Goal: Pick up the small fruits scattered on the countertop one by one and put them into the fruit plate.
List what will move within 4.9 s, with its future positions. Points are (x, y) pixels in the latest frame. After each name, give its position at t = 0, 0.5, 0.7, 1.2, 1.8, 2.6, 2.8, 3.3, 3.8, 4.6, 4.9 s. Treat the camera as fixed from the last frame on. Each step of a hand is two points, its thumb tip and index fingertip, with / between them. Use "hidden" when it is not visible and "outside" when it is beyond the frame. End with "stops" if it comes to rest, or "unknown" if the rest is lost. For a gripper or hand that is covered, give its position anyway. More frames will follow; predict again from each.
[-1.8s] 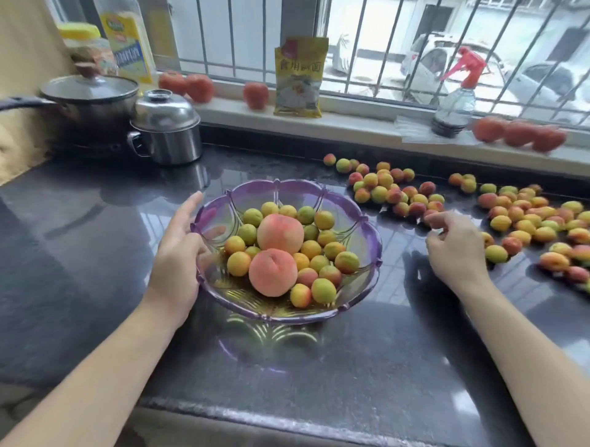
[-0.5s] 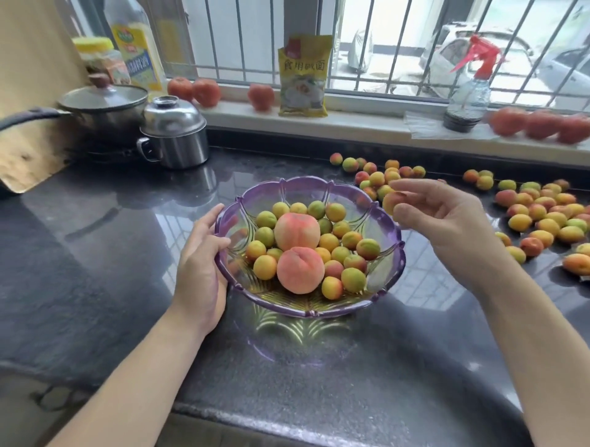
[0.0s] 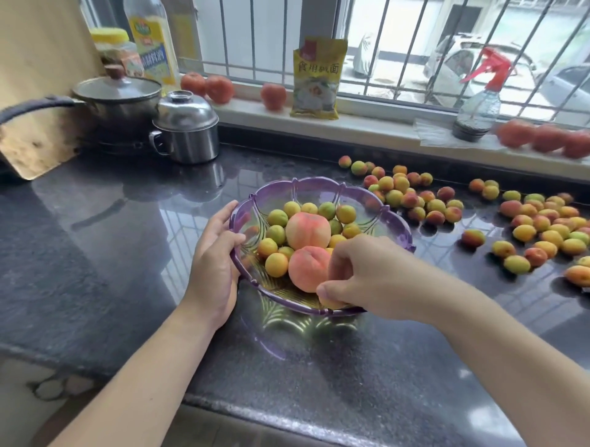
red and yellow apricot: (473, 238) (473, 238) (472, 237) (471, 236) (471, 226) (355, 290) (343, 301) (339, 300) (382, 278) stops
dark red apricot: (435, 218) (435, 218) (435, 218) (435, 218) (435, 218) (435, 218) (435, 218) (435, 218) (435, 218) (443, 220) (425, 201)
right hand: (315, 286)/(333, 288) (313, 283)/(340, 289) (385, 206)/(393, 226) (471, 245)/(477, 228) (446, 218)/(457, 208) (339, 291)/(361, 290) (326, 307)/(349, 298) (319, 308)/(352, 295) (446, 233)/(441, 230) (436, 220)/(440, 205) (417, 204)/(428, 190)

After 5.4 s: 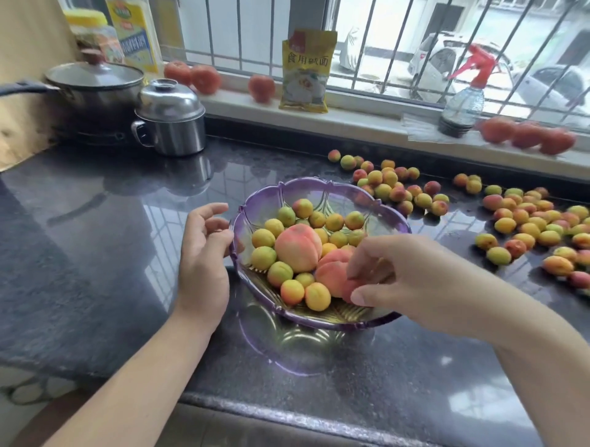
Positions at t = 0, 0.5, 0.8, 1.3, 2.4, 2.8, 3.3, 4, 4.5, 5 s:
dark red apricot: (354, 290) (343, 308) (341, 306) (351, 286) stops
pink-red apricot: (397, 194) (397, 194) (397, 194) hidden (421, 202) (387, 201) (325, 288) (321, 301) stops
left hand: (225, 233)/(230, 209) (237, 228)/(243, 206) (238, 227)/(244, 205) (243, 236)/(241, 186) (222, 229)/(225, 196) (231, 230)/(234, 195) stops
right hand: (348, 295)/(350, 281) (323, 302)/(346, 295) (323, 299)/(348, 295) (417, 203)/(403, 208) (405, 210)/(417, 207) (386, 204)/(381, 191) (326, 295)/(308, 275) (344, 237)/(332, 234) (424, 210)/(424, 206) (403, 216)/(406, 206)

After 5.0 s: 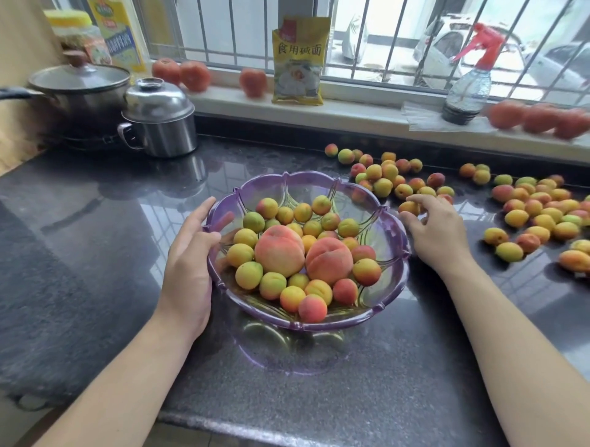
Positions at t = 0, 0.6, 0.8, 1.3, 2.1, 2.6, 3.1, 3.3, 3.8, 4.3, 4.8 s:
orange-yellow apricot: (408, 209) (368, 226) (368, 226) (366, 234) stops
red-blushed yellow apricot: (444, 199) (444, 199) (444, 199) (444, 199) (444, 199) (443, 201) (371, 161) (343, 184) (350, 200) (346, 209) (347, 210)
right hand: (403, 212)/(407, 201) (361, 235)/(358, 211) (363, 233)/(357, 213) (365, 234)/(354, 222) (450, 205)/(455, 197) (434, 200)/(447, 195) (364, 176)/(356, 151) (346, 181)/(326, 175) (348, 201)/(343, 191) (346, 208)/(333, 201) (438, 171)/(425, 163)

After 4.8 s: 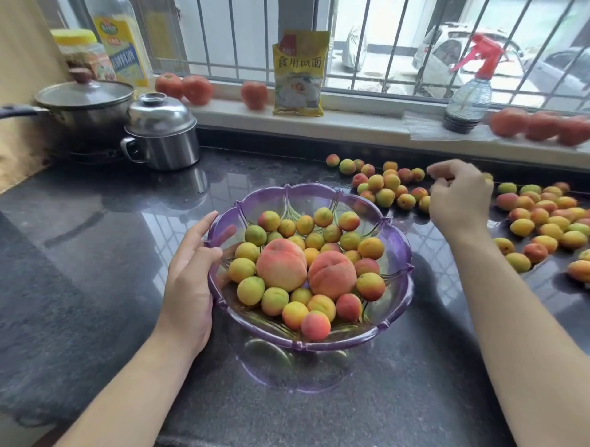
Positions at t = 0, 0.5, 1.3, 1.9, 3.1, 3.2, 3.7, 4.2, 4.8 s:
yellow-orange apricot: (426, 204) (427, 202) (396, 156) (291, 206) stops
green apricot with blush: (406, 202) (406, 202) (406, 202) (406, 202) (407, 200) (406, 200) (418, 195) (369, 216) (367, 227)
right hand: (441, 181)/(427, 173) (424, 198)/(436, 203) (398, 160)/(391, 140) (290, 212)/(277, 198) (406, 202)/(414, 197) (405, 201)/(415, 198) (413, 199)/(420, 185) (368, 225)/(359, 205) (366, 227)/(359, 217)

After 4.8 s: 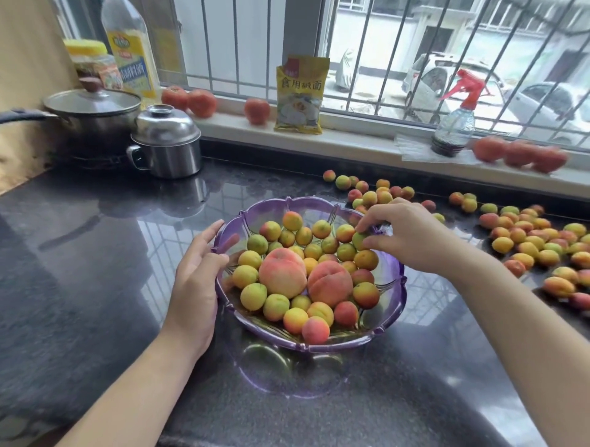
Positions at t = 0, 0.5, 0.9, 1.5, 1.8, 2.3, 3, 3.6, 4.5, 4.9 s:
yellow-green apricot: (438, 218) (438, 218) (432, 219) (423, 223) (380, 213) (267, 317) (275, 321) stops
large yellow-green apricot: (378, 213) (378, 213) (378, 213) (378, 213) (378, 213) (378, 213) (379, 213) (380, 214) (273, 273) (251, 302)
left hand: (225, 257)/(229, 223) (224, 258)/(229, 223) (224, 260)/(228, 225) (224, 258)/(229, 225) (227, 256)/(230, 224) (225, 255)/(228, 223) (225, 258)/(229, 224) (224, 259)/(228, 225) (216, 249)/(226, 226) (214, 251)/(227, 226)
right hand: (362, 240)/(356, 230) (434, 237)/(437, 217) (429, 223)/(443, 217) (412, 227)/(420, 213) (371, 220)/(368, 200) (263, 319)/(266, 305) (350, 205)/(346, 209) (374, 220)/(384, 208) (280, 284)/(268, 257) (256, 312)/(238, 284)

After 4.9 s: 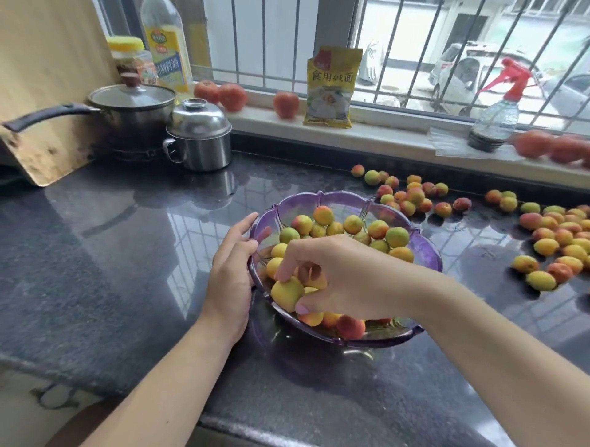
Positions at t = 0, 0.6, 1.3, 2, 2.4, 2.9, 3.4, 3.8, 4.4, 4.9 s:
golden yellow apricot: (407, 207) (407, 207) (415, 201) (377, 181) (276, 224) (274, 232) stops
small red and green apricot: (358, 170) (358, 170) (358, 170) (358, 170) (358, 170) (358, 170) (358, 170) (353, 171) (353, 147) (338, 185)
left hand: (248, 242)/(262, 218) (255, 240)/(262, 216) (256, 245)/(261, 216) (255, 241)/(262, 217) (259, 244)/(263, 217) (260, 242)/(264, 216) (256, 244)/(276, 222) (257, 244)/(276, 222) (255, 243)/(277, 225) (257, 242)/(278, 226)
right hand: (293, 304)/(276, 276) (439, 222)/(429, 214) (401, 208)/(402, 193) (372, 185)/(362, 170) (270, 230)/(274, 215) (274, 232)/(272, 218) (379, 177)/(371, 170) (357, 178)/(352, 164) (355, 149)/(349, 143) (337, 187)/(324, 163)

